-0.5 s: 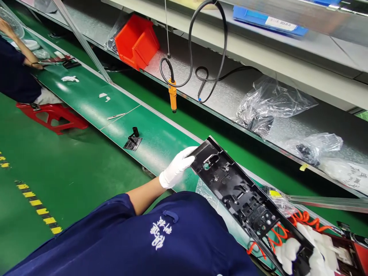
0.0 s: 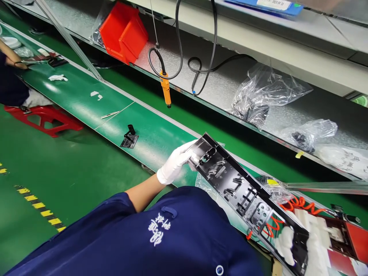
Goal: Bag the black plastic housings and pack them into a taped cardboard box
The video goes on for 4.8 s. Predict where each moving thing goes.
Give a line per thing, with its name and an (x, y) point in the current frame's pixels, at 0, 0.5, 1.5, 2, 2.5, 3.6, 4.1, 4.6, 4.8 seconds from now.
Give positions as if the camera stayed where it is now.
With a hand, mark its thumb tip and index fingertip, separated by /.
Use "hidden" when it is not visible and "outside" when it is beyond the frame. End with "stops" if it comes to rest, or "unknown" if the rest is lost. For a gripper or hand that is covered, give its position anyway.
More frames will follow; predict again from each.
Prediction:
long black plastic housing: (244, 199) (249, 202) (227, 185) (238, 194) outside outside outside outside outside

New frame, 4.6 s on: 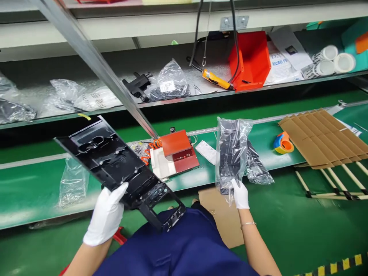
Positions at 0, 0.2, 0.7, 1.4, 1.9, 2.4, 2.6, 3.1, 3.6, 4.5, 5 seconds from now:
long black plastic housing: (124, 175) (120, 177) (113, 190) (107, 196) (103, 195) (102, 196) (97, 199) (90, 206) (90, 208) (103, 203) (115, 198)
black housing in clear bag: (232, 156) (222, 152) (197, 159) (183, 162) (177, 156) (174, 156) (172, 158) (163, 162) (165, 163) (167, 165) (172, 166)
left hand: (129, 180)/(129, 173) (127, 182)/(128, 173) (105, 194)/(111, 180) (96, 198)/(109, 185) (90, 200)/(108, 180) (90, 204)/(107, 189) (86, 206)/(103, 193) (79, 214)/(96, 198) (77, 219)/(95, 200) (94, 212)/(108, 199) (111, 206)/(120, 194)
right hand: (232, 178)/(231, 182) (225, 179)/(224, 179) (204, 185)/(207, 182) (193, 185)/(201, 181) (185, 182)/(195, 177) (183, 184)/(193, 176) (180, 186)/(189, 178) (172, 189)/(181, 181) unknown

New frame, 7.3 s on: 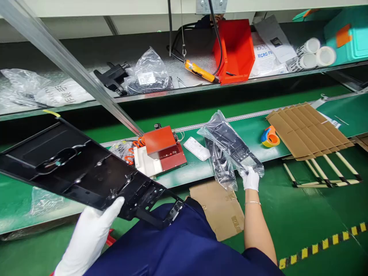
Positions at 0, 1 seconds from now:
long black plastic housing: (95, 175) (108, 186)
black housing in clear bag: (231, 144) (211, 147)
left hand: (130, 194)/(126, 178) (125, 200)/(118, 182)
right hand: (245, 168)/(245, 165) (232, 172)/(232, 169)

